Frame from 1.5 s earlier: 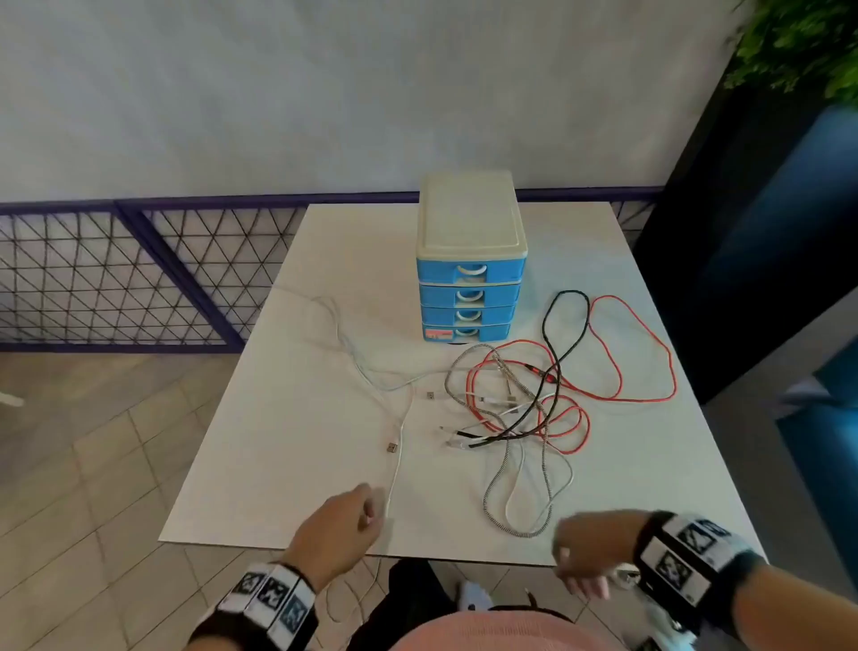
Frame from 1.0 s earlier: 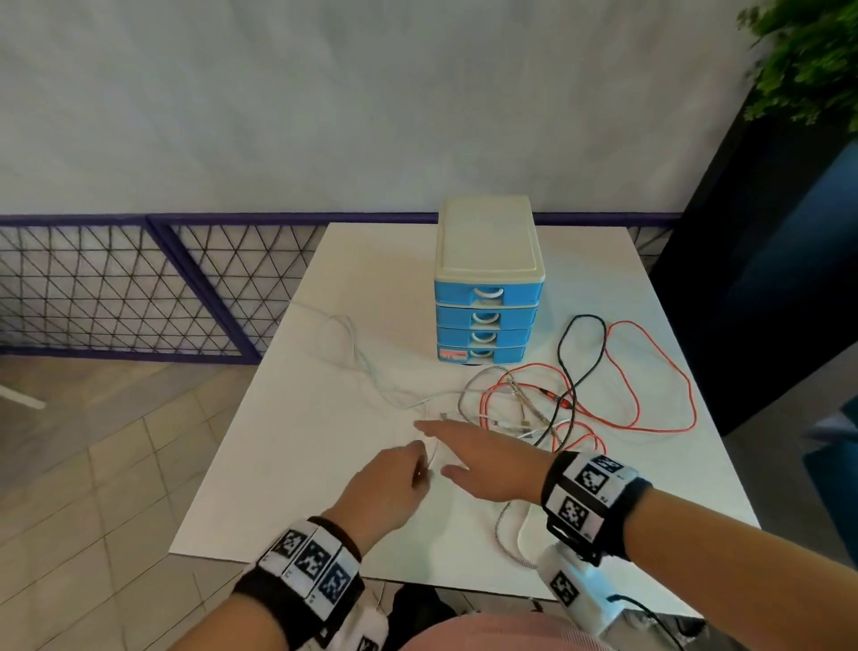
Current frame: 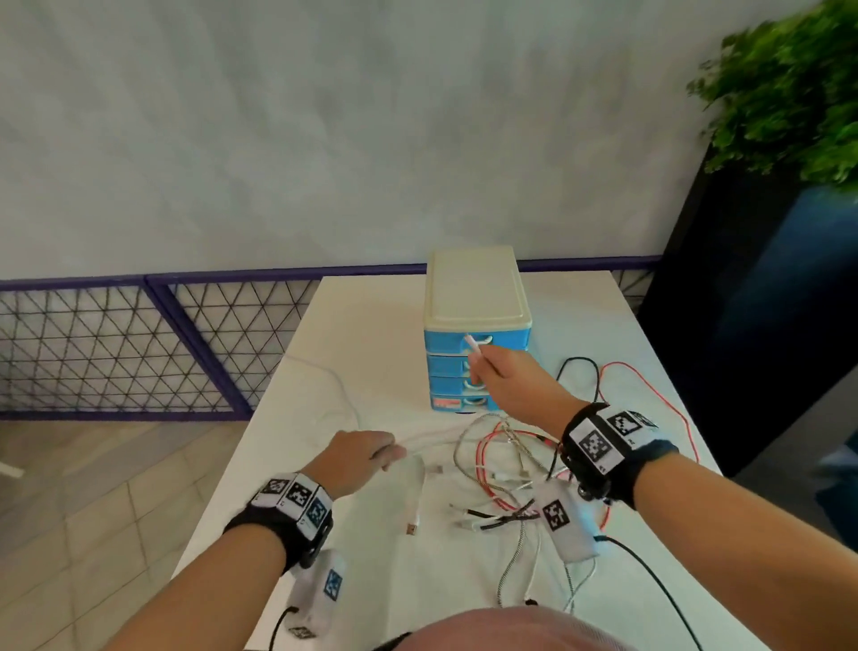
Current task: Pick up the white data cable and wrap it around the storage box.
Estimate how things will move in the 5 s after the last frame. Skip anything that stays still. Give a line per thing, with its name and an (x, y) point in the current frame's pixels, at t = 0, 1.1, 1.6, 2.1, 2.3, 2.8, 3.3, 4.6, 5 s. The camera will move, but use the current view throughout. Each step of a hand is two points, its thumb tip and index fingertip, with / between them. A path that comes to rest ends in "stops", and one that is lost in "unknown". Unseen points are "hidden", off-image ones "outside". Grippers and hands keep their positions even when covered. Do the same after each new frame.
white data cable: (436, 432) (455, 376) (441, 403) (535, 372) (548, 360) (537, 363) (451, 349) (441, 374) (446, 300)
left hand: (401, 447)/(382, 468) (346, 419)/(325, 452) (420, 393)/(419, 402) (449, 417)/(448, 430) (453, 453)/(455, 445) (420, 411)/(417, 417) (464, 373)/(467, 371) (402, 358)/(394, 376) (391, 339)/(384, 361)
right hand: (476, 352)/(478, 382) (559, 316)/(559, 337) (451, 409)/(438, 370) (514, 369)/(525, 394) (529, 384)/(544, 414) (503, 384)/(497, 396) (444, 337)/(425, 353) (459, 338)/(455, 336) (508, 270)/(509, 300)

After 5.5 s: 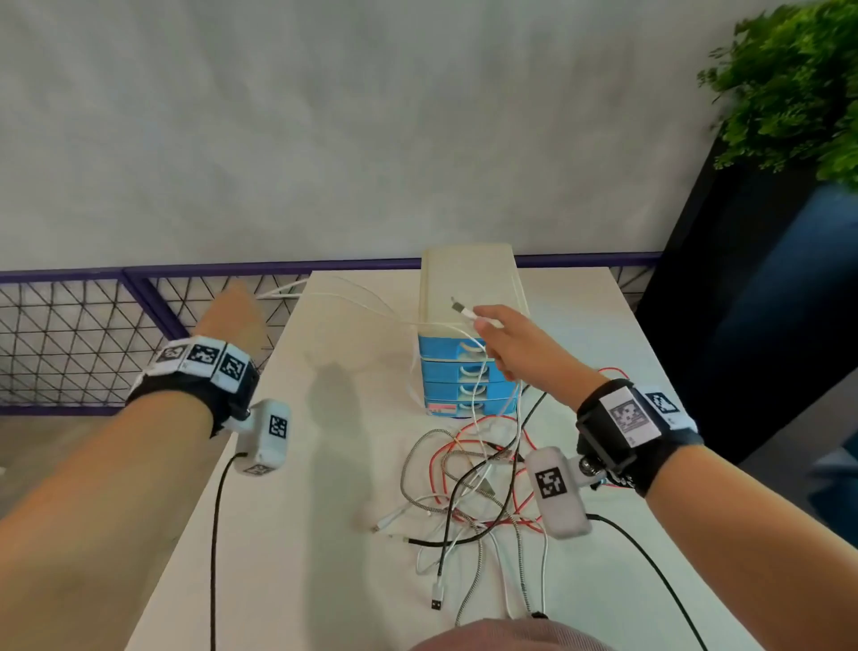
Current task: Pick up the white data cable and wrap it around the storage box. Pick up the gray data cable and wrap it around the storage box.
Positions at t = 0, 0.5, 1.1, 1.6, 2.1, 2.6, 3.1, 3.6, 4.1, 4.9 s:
white data cable: (402, 319) (455, 379) (455, 387) (462, 375) (482, 375) (474, 375) (467, 393) (445, 334) (459, 340) (470, 365)
left hand: (249, 316)/(246, 310) (377, 484)/(376, 483) (426, 416)/(424, 411) (455, 291)/(439, 282) (467, 362)/(455, 403) (385, 439)/(364, 461) (386, 377)/(387, 396) (444, 355)/(442, 377) (411, 448)/(403, 471) (411, 395)/(411, 401)
right hand: (476, 320)/(467, 314) (490, 334)/(493, 350) (472, 339)/(466, 351) (473, 313)/(458, 329) (524, 257)/(515, 276) (648, 207)/(632, 227) (536, 239)/(542, 272) (468, 311)/(478, 341) (553, 228)/(557, 269) (523, 282)/(540, 316)

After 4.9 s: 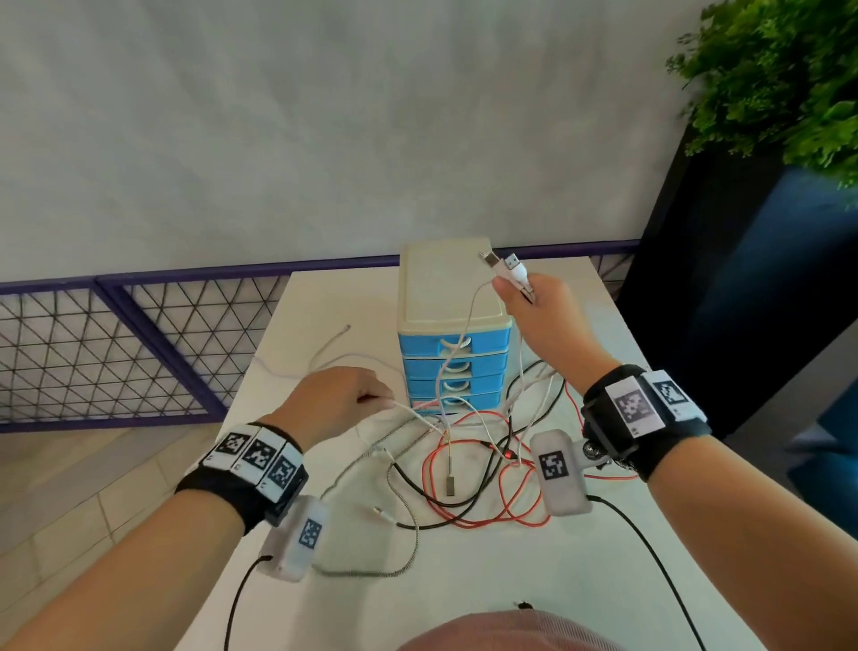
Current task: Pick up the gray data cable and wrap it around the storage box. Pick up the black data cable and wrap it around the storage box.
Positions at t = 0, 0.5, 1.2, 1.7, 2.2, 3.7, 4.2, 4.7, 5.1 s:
white data cable: (449, 362) (442, 334) (442, 393) (443, 387) (457, 394) (448, 363) (432, 453) (428, 360) (431, 327)
gray braided data cable: (402, 550) (402, 550) (402, 550) (426, 510) (405, 445) (381, 389) (360, 407) (343, 383) (337, 303)
left hand: (392, 396)/(392, 401) (287, 319)/(288, 318) (436, 477)/(451, 477) (421, 508)/(441, 504) (429, 286)/(424, 278) (332, 409)/(323, 418) (331, 383)/(336, 390) (273, 378)/(268, 387) (263, 289)/(256, 291)
right hand: (497, 278)/(516, 311) (477, 298)/(493, 323) (482, 320)/(474, 337) (493, 314)/(483, 330) (468, 278)/(446, 291) (566, 251)/(551, 265) (407, 349)/(427, 364) (527, 276)/(540, 292) (554, 280)/(559, 284)

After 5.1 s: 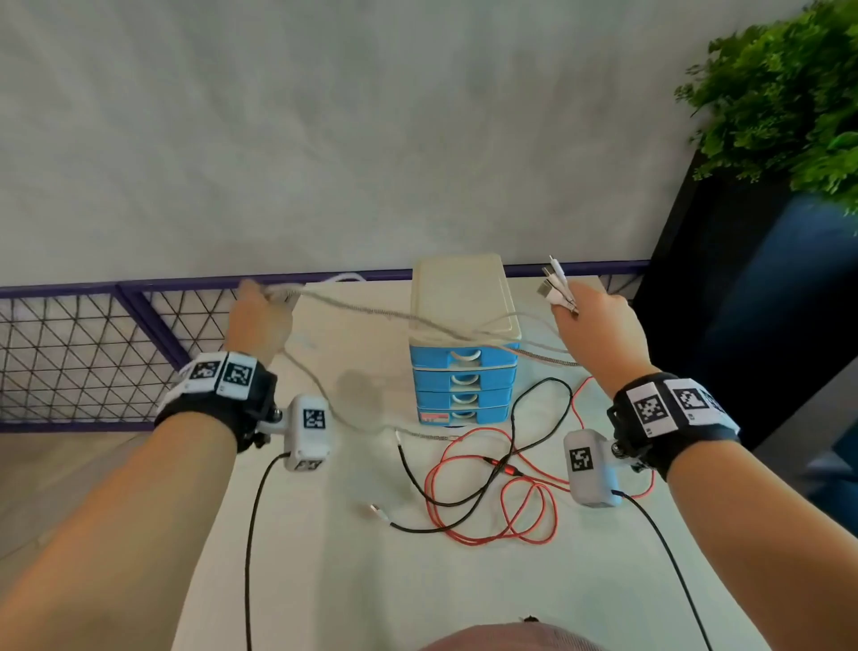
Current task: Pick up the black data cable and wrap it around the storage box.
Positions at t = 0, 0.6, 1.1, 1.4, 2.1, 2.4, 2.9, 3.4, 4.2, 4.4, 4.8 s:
white data cable: (442, 338) (438, 351) (443, 362) (441, 375) (447, 394) (436, 422) (447, 366) (409, 342) (440, 388) stops
gray braided data cable: (362, 309) (385, 401) (371, 425) (375, 428) (406, 453) (421, 435) (406, 392) (368, 334) (392, 395) (400, 390) (387, 382)
black data cable: (489, 477) (489, 477) (489, 477) (487, 486) (482, 454) (470, 467) (433, 405) (395, 354) (414, 411) (414, 396) (401, 386)
red data cable: (499, 490) (499, 490) (499, 490) (499, 490) (499, 490) (499, 490) (499, 490) (499, 490) (499, 490) (499, 490) (490, 474)
left hand: (282, 297)/(275, 299) (288, 392)/(324, 330) (371, 516)/(387, 502) (384, 506)/(389, 501) (449, 286)/(447, 283) (517, 354)/(502, 376) (374, 423)/(353, 424) (280, 310)/(279, 307) (464, 477)/(481, 472) (484, 469)/(513, 460) (484, 482)/(489, 476)
right hand: (564, 297)/(569, 300) (506, 323)/(516, 345) (488, 305)/(486, 325) (481, 311)/(468, 329) (477, 292)/(452, 316) (475, 276)/(467, 302) (555, 275)/(540, 293) (518, 297)/(508, 312) (502, 335)/(495, 356) (500, 335)/(494, 354) (495, 332)/(490, 352)

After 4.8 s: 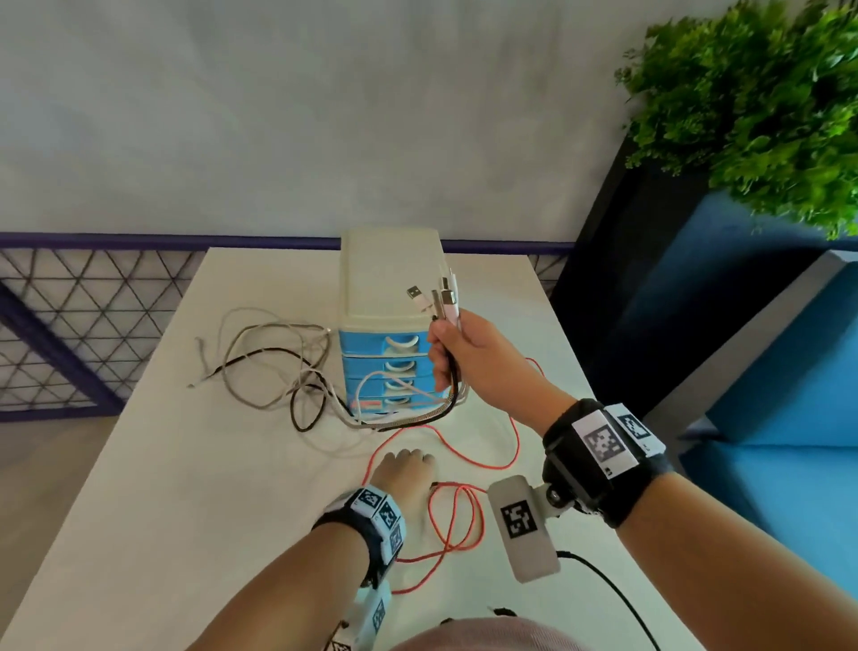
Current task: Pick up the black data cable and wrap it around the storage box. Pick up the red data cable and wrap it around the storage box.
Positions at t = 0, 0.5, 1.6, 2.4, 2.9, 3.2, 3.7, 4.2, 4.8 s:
white data cable: (375, 380) (360, 364) (397, 362) (402, 424) (442, 333) (440, 366) (470, 416) (447, 417) (399, 369)
gray braided data cable: (315, 383) (267, 402) (317, 385) (298, 349) (293, 349) (421, 378) (463, 416) (443, 416) (395, 367)
black data cable: (335, 399) (307, 383) (345, 420) (376, 441) (349, 445) (403, 381) (448, 408) (430, 407) (382, 364)
red data cable: (445, 503) (433, 590) (403, 583) (226, 514) (176, 537) (482, 417) (578, 570) (509, 497) (453, 468)
left hand: (419, 473)/(424, 464) (399, 408)/(403, 406) (290, 440)/(279, 453) (461, 343)/(449, 353) (447, 346)/(450, 366) (421, 359)/(407, 405) (421, 383)/(408, 410) (425, 361)/(398, 333) (409, 330)/(401, 372)
right hand: (439, 321)/(434, 344) (436, 344)/(430, 363) (494, 265)/(486, 280) (449, 278)/(435, 294) (433, 277)/(420, 303) (500, 247)/(490, 263) (429, 310)/(426, 327) (407, 319)/(386, 325) (404, 340)/(392, 355)

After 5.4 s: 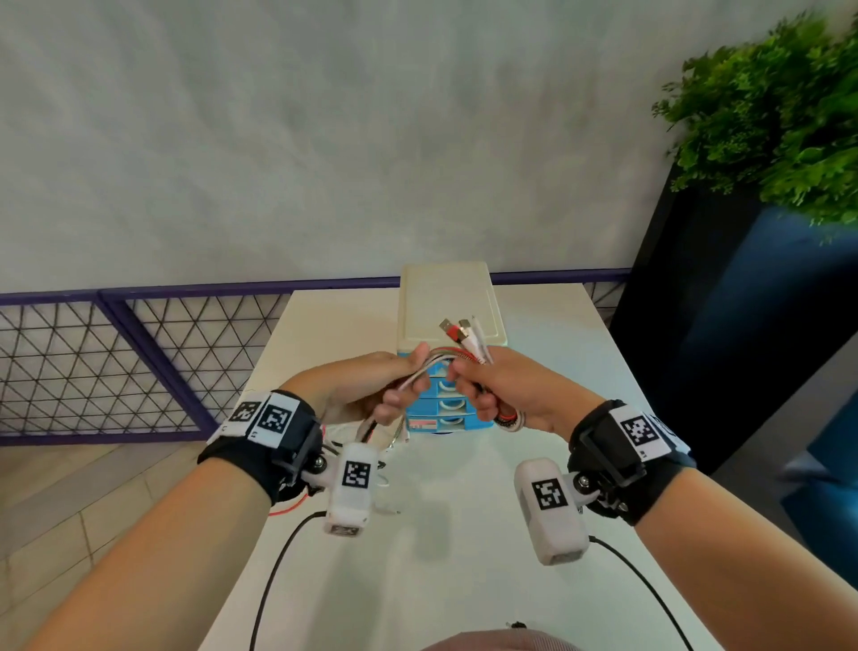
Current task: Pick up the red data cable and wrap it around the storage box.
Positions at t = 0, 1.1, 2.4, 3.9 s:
white data cable: (436, 360) (438, 376) (471, 331) (463, 400)
gray braided data cable: (432, 360) (435, 382) (471, 331) (456, 409)
black data cable: (422, 369) (424, 409) (466, 336) (440, 429)
red data cable: (429, 360) (435, 362) (465, 330) (449, 396)
left hand: (430, 345)/(420, 387) (424, 346)/(466, 389) (468, 390)/(468, 361) (402, 479)/(388, 400)
right hand: (454, 360)/(450, 378) (477, 337)/(473, 351) (457, 332)/(449, 357) (523, 261)/(514, 301)

